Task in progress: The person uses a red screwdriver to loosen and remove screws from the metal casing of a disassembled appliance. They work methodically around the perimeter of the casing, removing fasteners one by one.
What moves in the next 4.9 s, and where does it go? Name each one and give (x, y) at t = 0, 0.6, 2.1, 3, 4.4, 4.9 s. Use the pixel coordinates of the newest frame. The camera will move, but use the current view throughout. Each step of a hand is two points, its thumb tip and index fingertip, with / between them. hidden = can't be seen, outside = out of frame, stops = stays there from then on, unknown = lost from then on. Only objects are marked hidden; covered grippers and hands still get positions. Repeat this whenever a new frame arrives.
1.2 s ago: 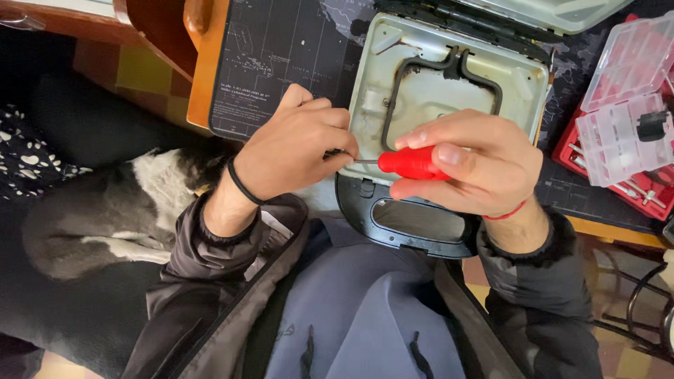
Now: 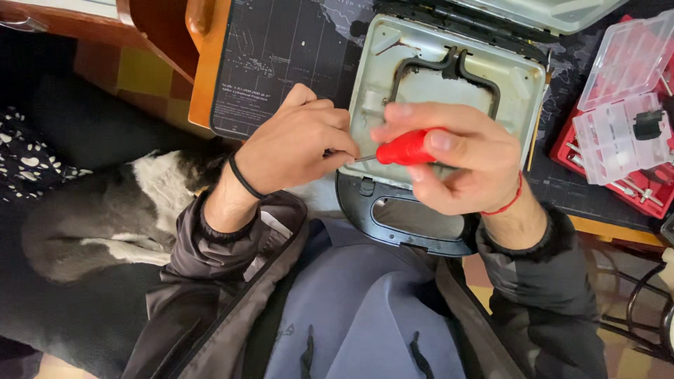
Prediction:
red-handled screwdriver: (406, 149) (402, 161) (386, 153) (380, 148) (384, 149) (390, 152)
left hand: (352, 152)/(345, 166) (347, 127)/(358, 133) (359, 106)/(367, 92) stops
right hand: (413, 159)/(427, 147) (388, 196)/(414, 162) (387, 182)/(397, 157) (379, 200)/(385, 141) (389, 165)/(397, 152) (381, 195)/(416, 155)

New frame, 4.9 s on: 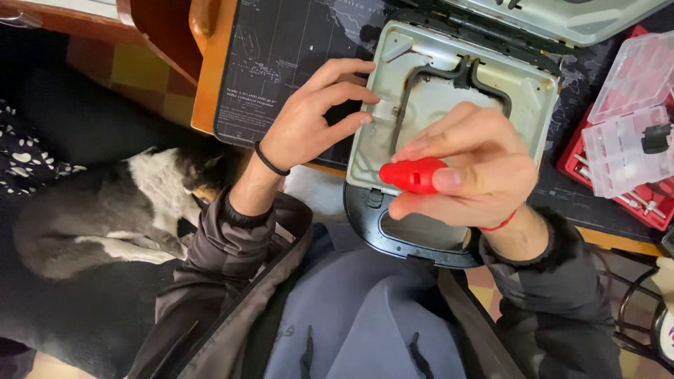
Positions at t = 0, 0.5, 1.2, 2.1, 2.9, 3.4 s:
red-handled screwdriver: (409, 175) (409, 156) (421, 170) (402, 170) (184, 222) hidden
left hand: (369, 116)/(376, 103) (368, 116)/(376, 103) (370, 115)/(376, 103) (368, 114)/(375, 103) (385, 92)/(392, 79) (367, 135)/(376, 121)
right hand: (393, 212)/(435, 178) (432, 179)/(436, 164) (399, 188)/(451, 168) (388, 194)/(425, 167) (336, 190)/(320, 176) (463, 175)/(456, 175)

